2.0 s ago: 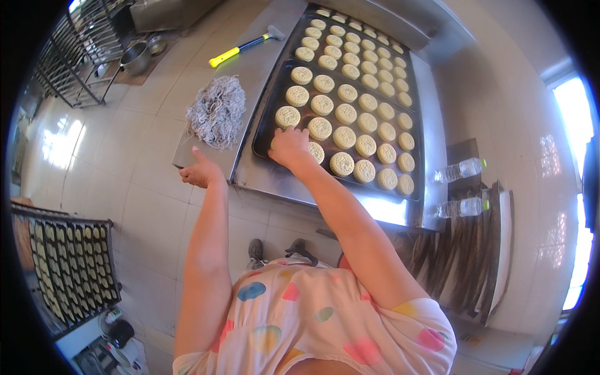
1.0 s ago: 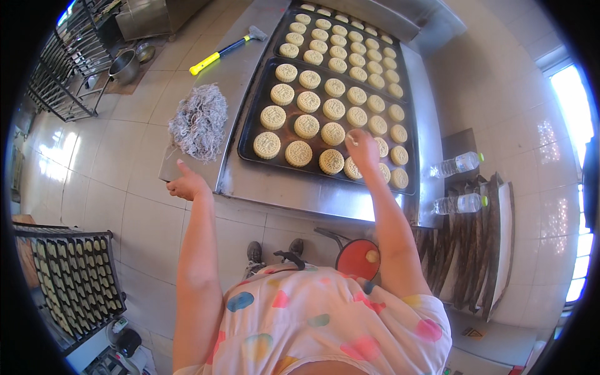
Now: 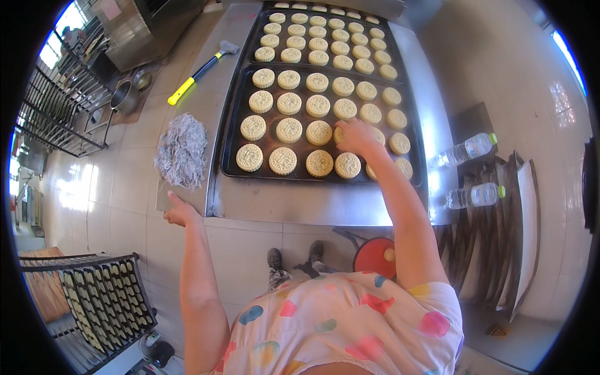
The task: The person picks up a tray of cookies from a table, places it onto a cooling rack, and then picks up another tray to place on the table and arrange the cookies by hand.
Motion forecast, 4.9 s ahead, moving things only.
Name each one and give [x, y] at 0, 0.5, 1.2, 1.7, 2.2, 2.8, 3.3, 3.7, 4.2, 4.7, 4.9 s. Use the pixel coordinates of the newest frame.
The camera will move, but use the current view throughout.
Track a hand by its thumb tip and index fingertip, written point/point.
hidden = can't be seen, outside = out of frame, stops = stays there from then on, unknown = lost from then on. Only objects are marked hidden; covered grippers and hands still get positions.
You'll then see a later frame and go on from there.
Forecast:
left hand: [170, 191]/[170, 212] [169, 193]/[170, 214] [204, 230]/[208, 233] [147, 306]/[151, 301] [82, 346]/[83, 339] unknown
right hand: [339, 146]/[339, 125] [338, 142]/[345, 124] [244, 266]/[241, 257] [165, 276]/[162, 272] [68, 274]/[65, 271] unknown

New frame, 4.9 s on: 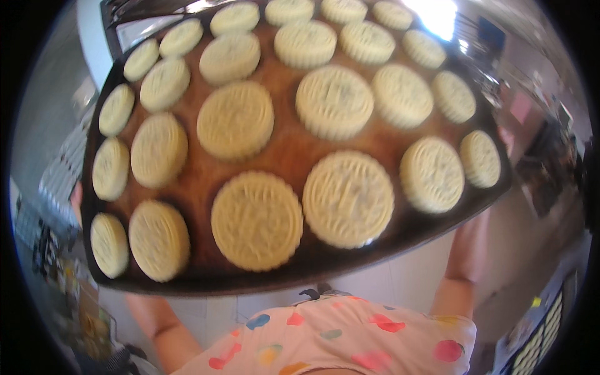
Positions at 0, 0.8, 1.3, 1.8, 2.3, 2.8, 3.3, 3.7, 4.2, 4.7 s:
black baking tray of mooncakes: [284, 122] outside outside outside outside outside outside outside outside outside
round unbaked mooncake: [257, 220] outside outside outside outside outside outside stops
left hand: [94, 182]/[117, 159] [289, 338]/[320, 338] [347, 315]/[366, 331] [365, 309]/[380, 326] [337, 306]/[345, 319] [369, 306]/[373, 312] [381, 303]/[380, 307] [381, 303]/[379, 304] [384, 306]/[381, 308] [383, 308]/[381, 311]
right hand: [509, 144]/[486, 120] outside unknown

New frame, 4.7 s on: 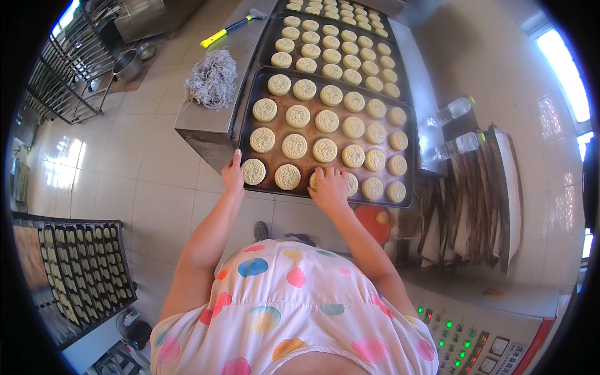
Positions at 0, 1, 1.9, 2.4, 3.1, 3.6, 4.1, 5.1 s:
round unbaked mooncake: [319, 181] [345, 162] stops
left hand: [237, 151]/[240, 157] [228, 152]/[232, 158] [228, 140]/[231, 148] [230, 138]/[228, 146] stops
right hand: [311, 188]/[320, 170] [408, 183]/[404, 185] [408, 174]/[402, 177] stops

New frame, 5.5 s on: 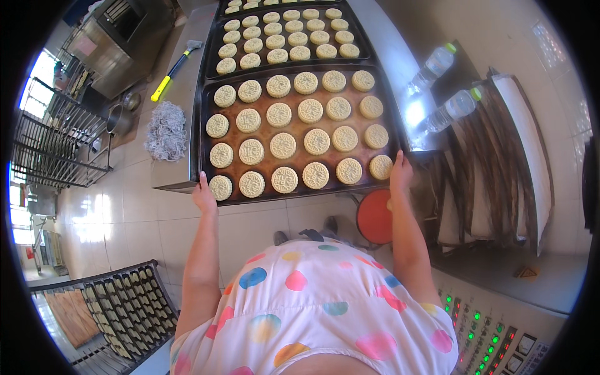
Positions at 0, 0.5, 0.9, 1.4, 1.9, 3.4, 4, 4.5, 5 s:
black baking tray of mooncakes: [298, 129] [299, 132] [297, 129] [298, 126] [295, 114] [294, 109] [288, 106] stops
left hand: [202, 173]/[208, 183] [202, 176]/[208, 184] [203, 172]/[209, 184] [229, 198]/[233, 193] [223, 181]/[224, 176] [231, 177]/[226, 174] [249, 183]/[248, 179] [248, 243]/[246, 242] [245, 280]/[246, 281]
right hand: [401, 151]/[400, 156] [402, 155]/[400, 160] [400, 150]/[398, 156] [389, 179]/[385, 180] [389, 161]/[389, 163] [378, 160]/[384, 149] [371, 161]/[367, 158] [333, 185]/[326, 184] [257, 224]/[257, 224]

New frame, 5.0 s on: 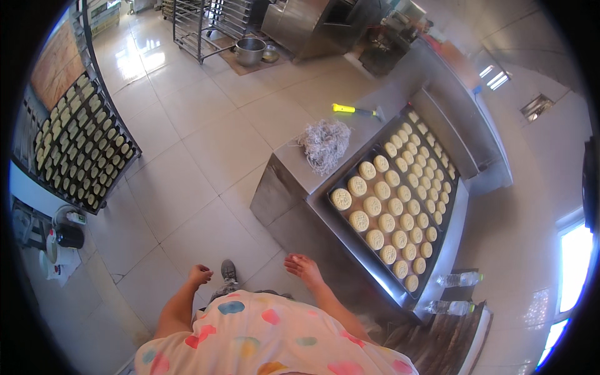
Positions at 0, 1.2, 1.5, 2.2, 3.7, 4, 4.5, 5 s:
left hand: [213, 272]/[210, 272] [169, 158]/[168, 162] [137, 173]/[135, 175] [233, 78]/[232, 81] [344, 54]/[341, 55] [353, 58]/[350, 57] [385, 62]/[383, 63] [386, 60]/[385, 60]
right hand: [296, 257]/[291, 256] [225, 104]/[219, 105] [233, 90]/[228, 92] [278, 144]/[275, 146] [380, 85]/[379, 87] [386, 78]/[384, 80] [400, 74]/[399, 75] [406, 70]/[406, 72]

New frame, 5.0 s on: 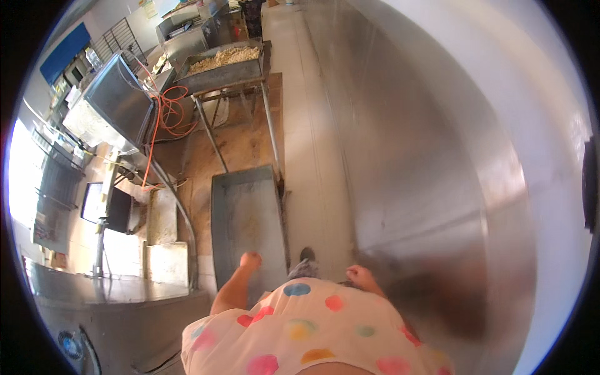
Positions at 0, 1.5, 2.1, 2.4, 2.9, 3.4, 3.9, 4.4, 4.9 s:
push cart with gray metal bin: [247, 225] [221, 174] [219, 190] [222, 223] [237, 309] outside outside hidden hidden
left hand: [261, 256]/[260, 260] [223, 91]/[225, 93] [219, 100]/[226, 103] [224, 115]/[231, 120] [228, 178]/[235, 185] [268, 356]/[280, 352] outside unknown
right hand: [347, 272]/[348, 269] [270, 84]/[270, 87] [214, 96]/[213, 99] [189, 112]/[178, 114] [181, 197]/[183, 207] [206, 335]/[207, 340] outside unknown

